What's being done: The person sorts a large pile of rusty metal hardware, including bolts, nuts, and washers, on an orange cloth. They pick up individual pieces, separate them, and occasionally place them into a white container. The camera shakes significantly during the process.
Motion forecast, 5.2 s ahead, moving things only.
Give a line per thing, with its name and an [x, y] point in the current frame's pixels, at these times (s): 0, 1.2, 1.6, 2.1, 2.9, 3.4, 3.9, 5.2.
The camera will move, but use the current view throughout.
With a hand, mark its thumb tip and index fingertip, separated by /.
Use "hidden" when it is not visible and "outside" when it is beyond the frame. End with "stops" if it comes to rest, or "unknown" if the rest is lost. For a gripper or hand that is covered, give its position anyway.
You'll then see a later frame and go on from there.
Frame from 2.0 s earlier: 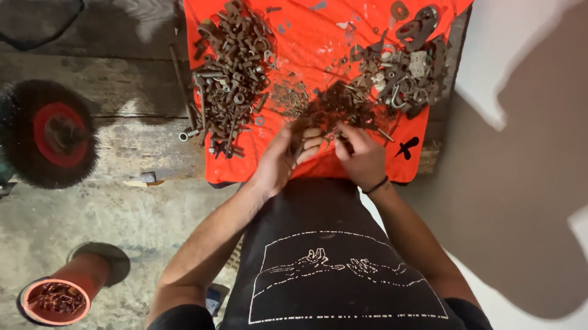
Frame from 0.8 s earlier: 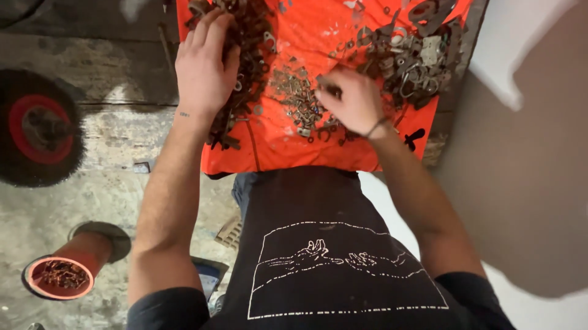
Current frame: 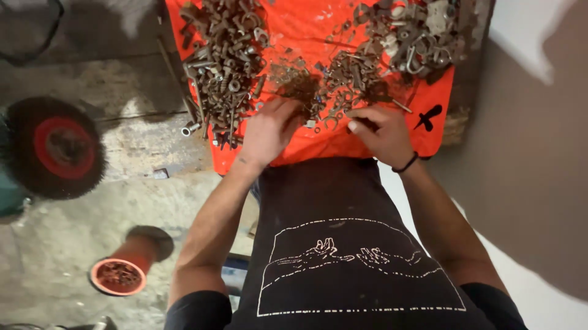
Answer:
handful of rusty bolts and washers: hidden hidden [303, 118] [307, 120] [302, 114] [300, 110] [240, 14] hidden
left hand: [301, 119]/[299, 103] [313, 121]/[305, 108] [309, 122]/[307, 113] [299, 99]/[311, 107] [290, 93]/[306, 96] [289, 93]/[305, 93] [254, 29]/[253, 15] [206, 67]/[199, 52]
right hand: [353, 123]/[351, 114] [339, 125]/[337, 120] [327, 94]/[330, 85] [322, 97]/[322, 87] [328, 63]/[334, 51] [323, 86]/[323, 80] [345, 27]/[350, 16] [354, 16]/[357, 9]

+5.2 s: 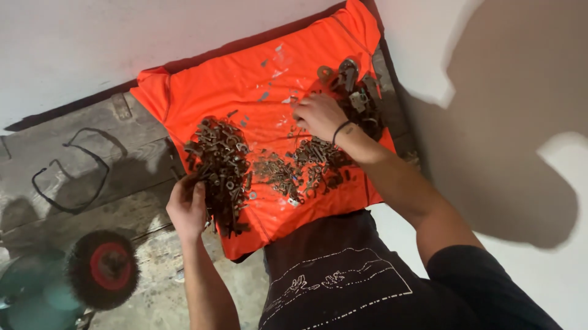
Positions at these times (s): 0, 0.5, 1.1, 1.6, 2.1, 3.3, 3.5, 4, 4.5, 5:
left hand: [198, 184]/[194, 176] [189, 196]/[188, 189] [294, 141]/[292, 127] [302, 135]/[303, 124] [302, 132]/[301, 123] [192, 177]/[187, 170] [201, 194]/[199, 187] [279, 200]/[293, 200] [300, 203]/[312, 206] [299, 208]/[311, 206]
right hand: [296, 124]/[298, 119] [332, 118]/[331, 110] [371, 169]/[373, 163] [367, 169]/[369, 163] [363, 169]/[365, 163] [334, 153]/[331, 146] [332, 155]/[327, 150] [328, 179]/[329, 167] [330, 179]/[333, 174] [340, 192]/[342, 175]

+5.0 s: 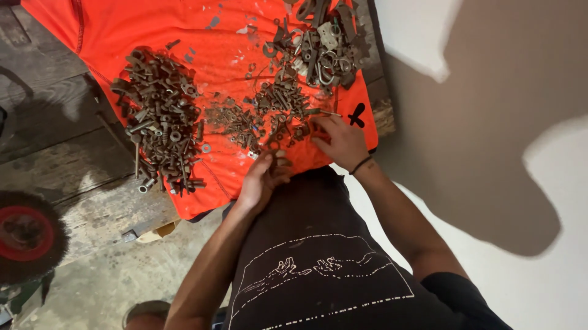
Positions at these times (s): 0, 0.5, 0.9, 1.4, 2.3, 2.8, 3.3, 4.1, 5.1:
thin metal pin: [330, 115] [330, 115] [330, 115] [326, 114] [319, 112] [325, 91] hidden hidden hidden
small rusty bolt with washer: [274, 151] [276, 159] [264, 175] [210, 161] hidden hidden hidden hidden hidden
short rusty bolt with nut: hidden hidden hidden hidden hidden hidden hidden [289, 180] [280, 198]
left hand: [267, 156]/[281, 153] [263, 159]/[273, 146] [261, 183]/[257, 174] [215, 168]/[216, 152] [186, 124]/[184, 114] [266, 153]/[265, 141] [259, 155]/[261, 144] [283, 187]/[283, 174] [269, 210]/[265, 208]
right hand: [313, 138]/[316, 119] [283, 156]/[284, 151] [264, 165]/[274, 173] [282, 127]/[279, 118] [329, 118]/[333, 112] [324, 92]/[327, 83] [302, 141]/[303, 125] [295, 183]/[293, 166] [287, 196]/[286, 183]

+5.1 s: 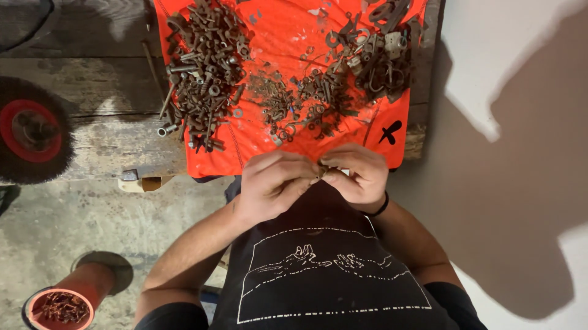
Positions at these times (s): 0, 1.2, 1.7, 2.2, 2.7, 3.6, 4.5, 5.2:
short rusty bolt with nut: [322, 171] hidden hidden hidden hidden hidden hidden [385, 230]
left hand: [311, 178]/[311, 173] [334, 188]/[333, 183] [332, 201]/[333, 193] [329, 204]/[331, 195] [323, 214]/[325, 208] [336, 198]/[330, 198] [342, 180]/[340, 178] [387, 228]/[388, 227]
right hand: [323, 173]/[328, 160] [339, 215]/[338, 214] [341, 195]/[340, 191] [323, 215]/[325, 210] [327, 240]/[326, 236] [333, 248]/[337, 242] [335, 249]/[342, 240] [378, 237]/[386, 231]

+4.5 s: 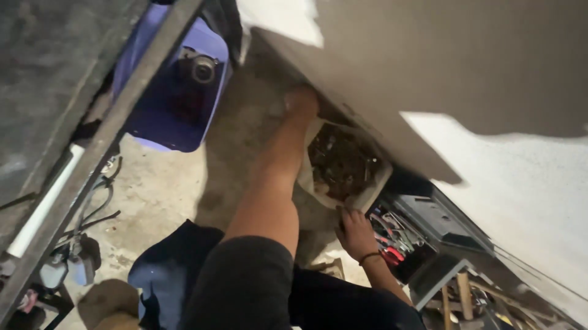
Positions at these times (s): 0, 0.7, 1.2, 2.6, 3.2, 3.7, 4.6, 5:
short rusty bolt with nut: hidden [354, 224] [359, 208] hidden hidden hidden hidden hidden
left hand: [310, 99]/[306, 97] [344, 230]/[350, 221] [347, 217]/[351, 208] [113, 226]/[116, 206] outside unknown
right hand: [336, 228]/[342, 207] [352, 235]/[364, 215] [356, 221]/[357, 199] [296, 239]/[300, 229] outside unknown

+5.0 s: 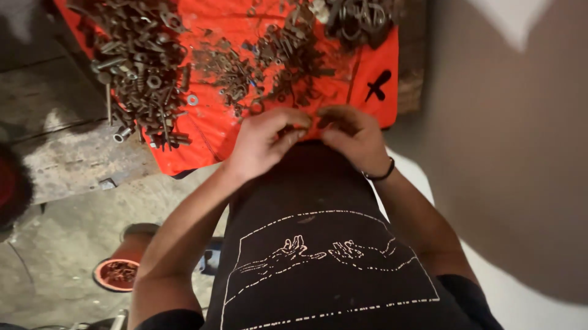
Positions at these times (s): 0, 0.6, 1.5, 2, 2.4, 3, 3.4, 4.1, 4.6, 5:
small rusty fastener: [312, 123] [309, 159] hidden hidden hidden hidden hidden hidden hidden hidden
small rusty nut: hidden hidden hidden [304, 106] [290, 121] [286, 111] [264, 126] hidden hidden hidden
left hand: [299, 134]/[303, 122] [298, 166]/[304, 151] [273, 111]/[268, 91] [253, 127]/[246, 101] [236, 143]/[237, 127] [259, 126]/[253, 119] [256, 127]/[265, 115] [164, 86]/[166, 66] [253, 128]/[253, 113] [264, 126]/[262, 116]
right hand: [326, 133]/[323, 115] [315, 165]/[317, 152] [298, 101]/[302, 94] [307, 116]/[311, 112] [292, 125]/[292, 120] [287, 114]/[287, 109] [278, 128]/[275, 122] [276, 114]/[281, 112] [305, 87]/[307, 83] [337, 65]/[333, 56]

